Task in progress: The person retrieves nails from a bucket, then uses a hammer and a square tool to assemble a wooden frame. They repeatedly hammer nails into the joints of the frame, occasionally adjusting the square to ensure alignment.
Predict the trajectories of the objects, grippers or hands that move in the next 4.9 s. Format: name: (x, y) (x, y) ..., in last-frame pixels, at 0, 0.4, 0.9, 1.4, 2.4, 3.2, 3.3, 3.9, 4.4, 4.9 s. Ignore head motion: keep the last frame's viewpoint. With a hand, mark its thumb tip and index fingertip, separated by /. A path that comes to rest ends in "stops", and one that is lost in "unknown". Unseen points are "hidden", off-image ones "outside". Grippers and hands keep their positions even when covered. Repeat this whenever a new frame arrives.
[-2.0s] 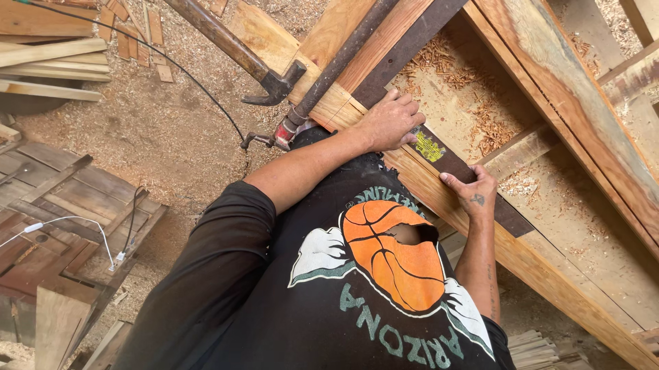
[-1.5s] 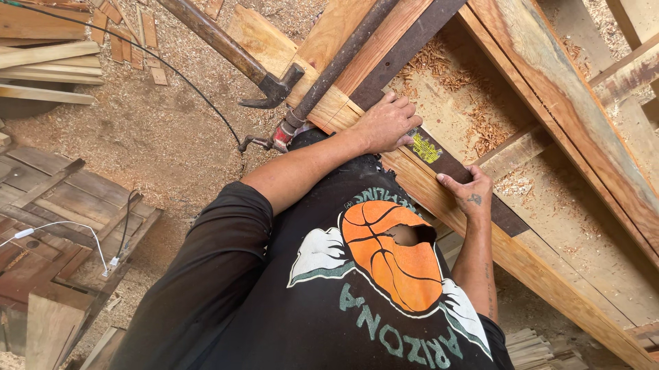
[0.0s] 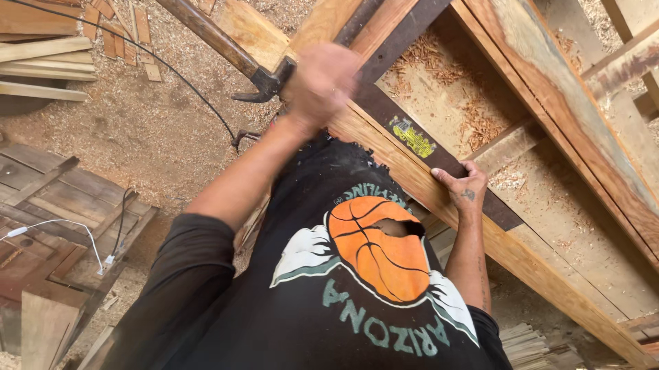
claw hammer with wooden handle: (224, 47) (218, 36) (216, 31) (212, 36) outside (372, 132) (355, 125) (350, 120) (293, 98) (254, 96)
metal carpenter's square with yellow sticker: (396, 121) (411, 159) (638, 101) outside outside outside outside outside (452, 111) (405, 107)
left hand: (351, 73)/(354, 66) (231, 41)/(224, 27) (209, 25)/(210, 4) (227, 63)/(220, 50) outside (340, 143)/(353, 126) (329, 142)/(337, 123) (339, 141)/(331, 119) (301, 128)/(277, 121) (271, 118)/(247, 118)
right hand: (434, 170)/(449, 166) (459, 197)/(484, 193) (594, 172)/(607, 177) outside (362, 144)/(396, 116) outside outside outside (483, 171)/(514, 185) (441, 154)/(472, 166)

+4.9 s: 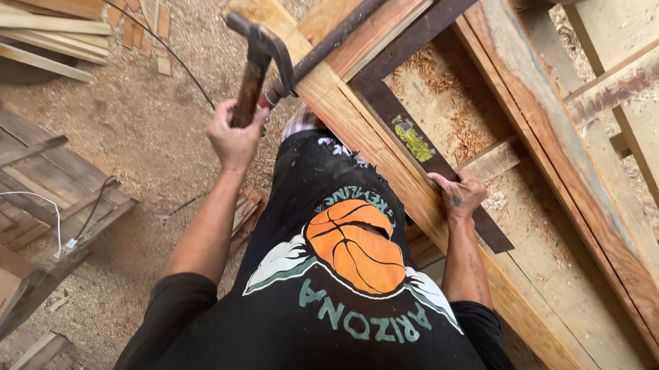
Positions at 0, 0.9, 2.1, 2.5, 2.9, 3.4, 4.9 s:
claw hammer with wooden handle: (252, 80) (267, 32) (430, 80) (450, 87) stops
metal carpenter's square with yellow sticker: (397, 121) (391, 125) (441, 193) (447, 187) stops
long pipe clamp with red jaws: (340, 36) (340, 36) (340, 36) (340, 36) (362, 10) outside (385, 1)
left hand: (266, 105)/(243, 102) (275, 61)/(250, 45) (402, 105)/(407, 88) (365, 129)/(362, 110) (282, 122)/(254, 76) (298, 122)/(287, 112) (266, 124)/(273, 120)
right hand: (429, 172)/(457, 187) (420, 177)/(447, 189) (460, 240)/(473, 264) (488, 227)/(488, 230) outside outside outside

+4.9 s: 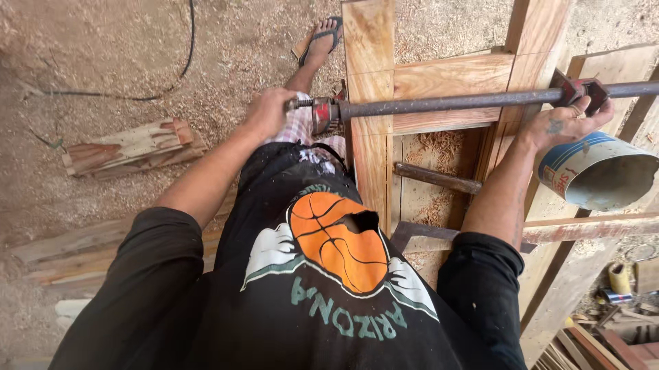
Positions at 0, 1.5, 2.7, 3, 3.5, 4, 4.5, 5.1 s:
long pipe clamp with red jaws: (463, 102) (467, 105) (484, 105) (486, 103) (474, 101) (481, 102) (468, 105) (465, 103)
left hand: (282, 104)/(290, 103) (325, 160)/(336, 111) (321, 136)/(340, 88) (298, 118)/(288, 97) (314, 117)/(321, 108) (295, 106)/(306, 87) (302, 115)/(295, 116) (283, 85)/(302, 140)
right hand: (608, 92)/(627, 82) (614, 88)/(627, 71) (438, 84)/(497, 102) (438, 84)/(496, 101) (439, 82)/(497, 100) (429, 89)/(480, 102) (416, 98)/(462, 111) (418, 109)/(464, 121)

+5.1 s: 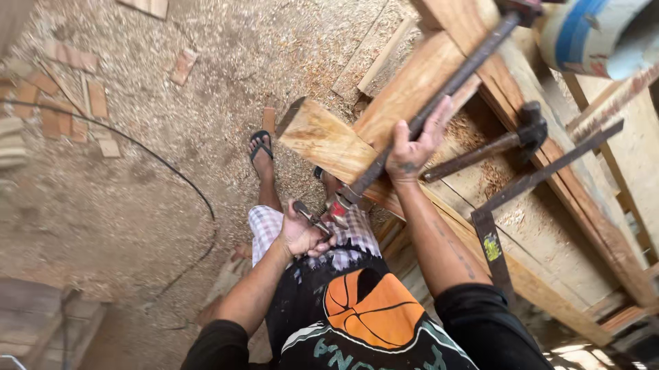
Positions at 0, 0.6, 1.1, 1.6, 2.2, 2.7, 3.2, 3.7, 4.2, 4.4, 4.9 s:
long pipe clamp with red jaws: (438, 98) (444, 100) (420, 105) (397, 101) (373, 128) (376, 131) (390, 114) (380, 128) (374, 122) (379, 129) (394, 112)
left hand: (284, 199)/(333, 219) (321, 237)/(325, 216) (318, 222)/(322, 208) (298, 217)/(289, 208) (282, 257)/(289, 252) (308, 266)/(299, 262) (315, 267)/(316, 259) (323, 275)/(326, 270) (290, 180)/(300, 200) (314, 182)/(329, 209) (313, 178)/(326, 204)
right hand: (400, 124)/(448, 98) (404, 129)/(451, 105) (372, 220)/(376, 207) (316, 177)/(308, 177) (273, 189)/(271, 194) (270, 199)/(262, 199) (241, 181)/(226, 190) (298, 213)/(284, 215) (324, 224)/(311, 216) (335, 227)/(326, 219) (362, 193)/(347, 186)

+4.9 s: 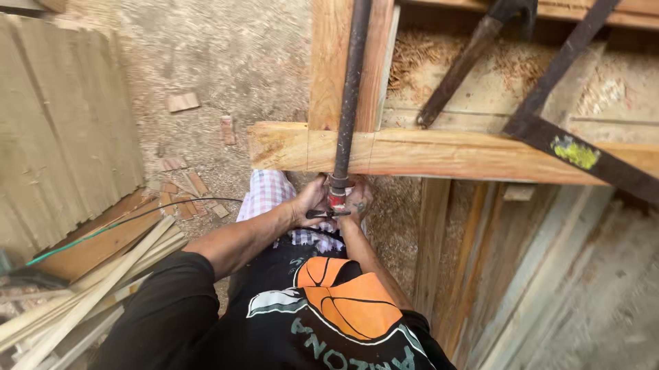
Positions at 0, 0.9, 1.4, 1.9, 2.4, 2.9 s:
claw hammer with wooden handle: (471, 57) (471, 57) (476, 46) (235, 147) (255, 75) (243, 68)
long pipe clamp with red jaws: (353, 72) (319, 72) (356, 47) stops
left hand: (327, 171)/(354, 187) (273, 180)/(305, 183) (287, 199)/(272, 187) (295, 172)/(300, 159) (290, 97)/(283, 84) (263, 86)/(241, 64)
right hand: (370, 165)/(356, 164) (388, 188)/(391, 179) (439, 70)/(455, 58) (363, 108)/(411, 76) (336, 117)/(405, 77) (334, 120)/(402, 83)

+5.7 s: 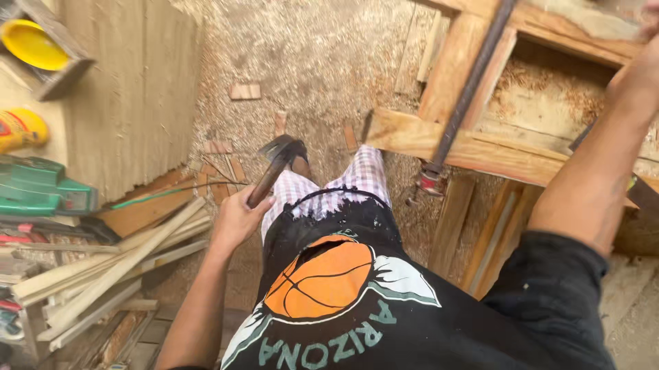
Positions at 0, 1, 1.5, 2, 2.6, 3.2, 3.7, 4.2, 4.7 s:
claw hammer with wooden handle: (270, 177) outside outside outside outside outside outside outside outside
left hand: (275, 200)/(262, 200) outside outside outside outside outside outside outside outside

